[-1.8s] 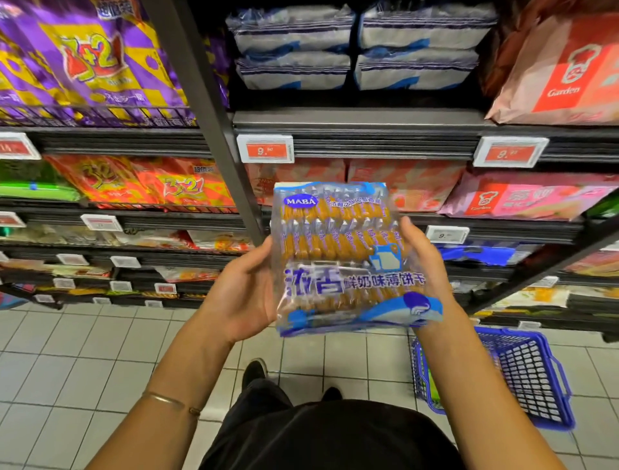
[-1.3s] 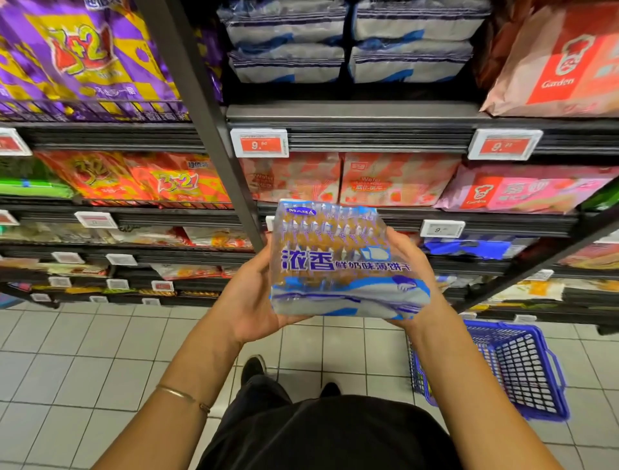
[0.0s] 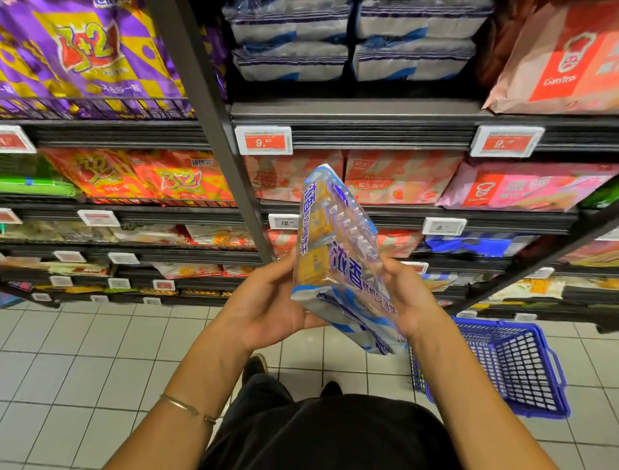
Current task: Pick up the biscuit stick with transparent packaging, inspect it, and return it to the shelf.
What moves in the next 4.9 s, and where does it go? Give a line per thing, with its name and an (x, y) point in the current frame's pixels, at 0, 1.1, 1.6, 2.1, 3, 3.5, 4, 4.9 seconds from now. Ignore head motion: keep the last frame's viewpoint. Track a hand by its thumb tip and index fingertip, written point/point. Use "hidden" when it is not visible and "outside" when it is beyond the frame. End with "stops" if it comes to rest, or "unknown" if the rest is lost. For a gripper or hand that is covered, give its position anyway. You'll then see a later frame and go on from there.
clear and blue biscuit stick pack: (343, 260) (321, 285) (320, 284) (300, 261) (325, 273) (340, 257) (339, 243) (337, 266)
left hand: (305, 251)/(340, 256) (265, 251)/(294, 264) (269, 256)/(297, 279) (277, 284)/(303, 292) (285, 285)/(303, 279) (289, 245)/(302, 226) (323, 250)/(337, 246) (326, 253)/(315, 213)
right hand: (376, 252)/(356, 258) (387, 229)/(356, 226) (373, 228)/(337, 232) (382, 221)/(349, 235) (381, 223)/(349, 232) (379, 226)/(348, 238) (358, 223)/(325, 236) (344, 193)/(323, 204)

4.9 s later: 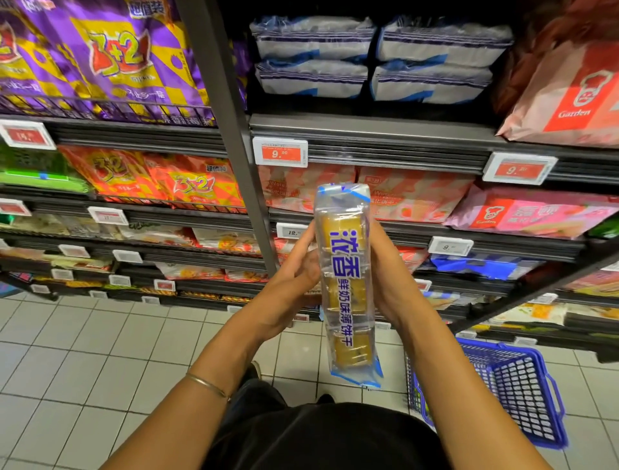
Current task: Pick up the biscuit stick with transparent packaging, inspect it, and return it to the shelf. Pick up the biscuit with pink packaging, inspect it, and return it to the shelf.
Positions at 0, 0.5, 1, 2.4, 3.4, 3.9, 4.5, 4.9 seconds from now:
clear and blue biscuit stick pack: (346, 281) (334, 244) (368, 235) (340, 65) (312, 82) stops
pink Garden wafer biscuit pack: (578, 97) (578, 97) (578, 97) (578, 97) (578, 97) outside (612, 123) (551, 234)
left hand: (338, 270)/(326, 227) (313, 223)/(381, 243) (295, 201)/(337, 223) (278, 69)/(273, 66) (371, 140)/(305, 100) (552, 114)/(528, 88) (524, 101)/(517, 114) (460, 204)/(459, 201)
right hand: (358, 210)/(335, 218) (381, 218)/(356, 221) (419, 185)/(399, 186) (387, 83)/(408, 29) (430, 129)/(427, 102) outside outside outside

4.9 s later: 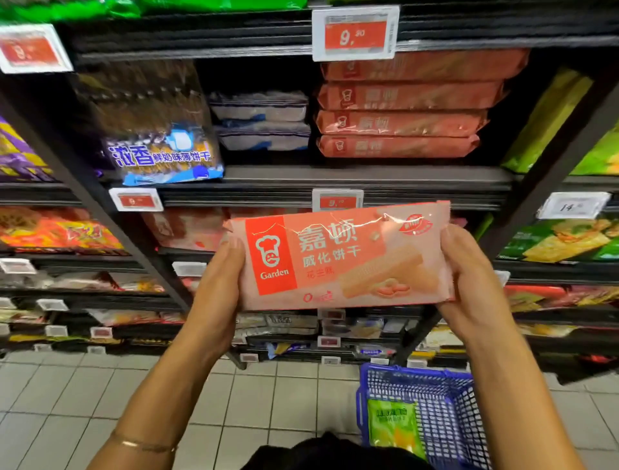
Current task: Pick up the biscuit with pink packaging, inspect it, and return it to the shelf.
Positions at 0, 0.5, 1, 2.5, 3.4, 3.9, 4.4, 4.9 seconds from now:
pink Garden wafer biscuit pack: (340, 256) (296, 403) outside outside outside outside outside outside
left hand: (237, 235)/(260, 233) (136, 392)/(188, 369) outside outside outside outside outside outside
right hand: (438, 233)/(424, 228) (424, 356)/(419, 368) outside outside outside outside outside outside

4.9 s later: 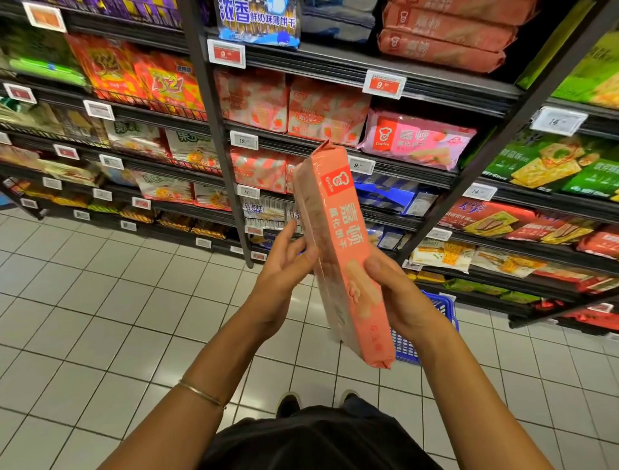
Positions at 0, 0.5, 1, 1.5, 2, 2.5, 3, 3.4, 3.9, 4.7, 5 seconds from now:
pink Garden wafer biscuit pack: (343, 254) (330, 266) (315, 260) (312, 249) (299, 233) (315, 219) (317, 212) (326, 221) (326, 242) (323, 250) (326, 253)
left hand: (325, 250)/(305, 223) (308, 257)/(304, 246) (264, 224)/(285, 232) (277, 226)/(297, 230) (264, 219)/(265, 220) (265, 225)/(272, 216) (265, 228)/(276, 219) (246, 218)/(260, 211) (230, 221)/(255, 218) (228, 239)/(247, 241) (232, 244)/(250, 246)
right hand: (354, 263)/(337, 249) (364, 237)/(331, 245) (348, 255)/(340, 246) (355, 256)/(331, 271) (367, 244)/(352, 237) (419, 227)/(375, 221) (399, 238)/(376, 226) (413, 233)/(387, 227) (424, 236)/(396, 228) (419, 229)/(389, 228) (421, 227)/(391, 225)

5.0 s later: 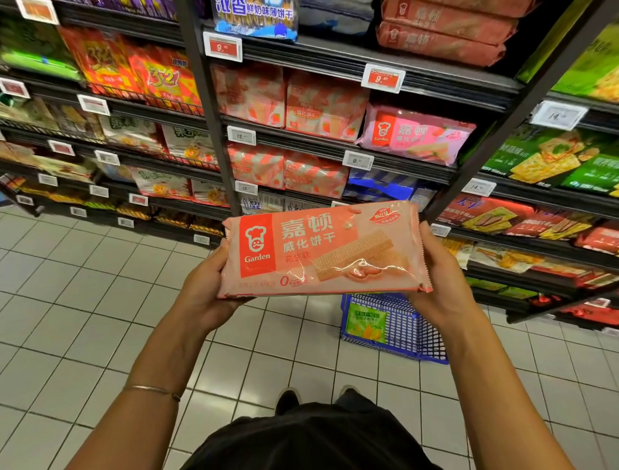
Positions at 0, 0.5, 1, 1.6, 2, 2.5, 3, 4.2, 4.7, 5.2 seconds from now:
pink Garden wafer biscuit pack: (324, 249) (320, 254) (324, 253) (319, 254) (295, 256) (289, 258) (311, 274) (296, 256) (311, 274) (315, 262)
left hand: (229, 240)/(248, 242) (226, 228)/(244, 219) (242, 227)/(267, 219) (227, 224)/(254, 219) (274, 259)/(272, 230) (281, 251)/(269, 229) (300, 266)/(280, 229) (201, 223)/(260, 222) (260, 273)/(262, 266) (262, 281)/(253, 241)
right hand: (420, 223)/(390, 221) (414, 236)/(392, 238) (406, 244)/(382, 249) (394, 245)/(368, 252) (374, 249)/(350, 257) (343, 248)/(342, 242) (317, 288)/(324, 239) (352, 279)/(333, 278) (371, 269)/(361, 252) (386, 284)/(377, 249)

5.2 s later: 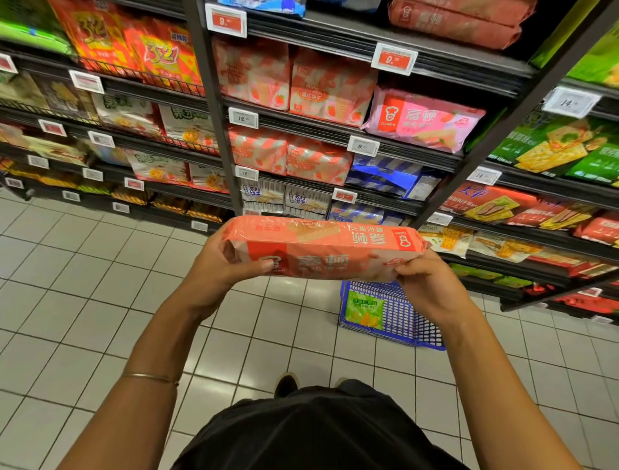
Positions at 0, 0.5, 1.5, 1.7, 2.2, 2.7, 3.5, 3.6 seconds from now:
pink Garden wafer biscuit pack: (324, 248) (326, 259) (377, 248) (375, 247) (376, 243) (377, 262) (363, 261) (363, 262)
left hand: (271, 267)/(260, 226) (237, 223)/(271, 236) (287, 256)/(314, 268) (287, 254)/(315, 260) (277, 242)/(310, 250) (281, 245)/(305, 247) (271, 245)/(298, 250) (269, 245)/(298, 250)
right hand: (395, 271)/(386, 236) (413, 241)/(389, 231) (440, 223)/(398, 222) (441, 223)/(397, 224) (445, 233)/(401, 233) (465, 237)/(408, 235) (451, 244)/(411, 239) (450, 244)/(410, 243)

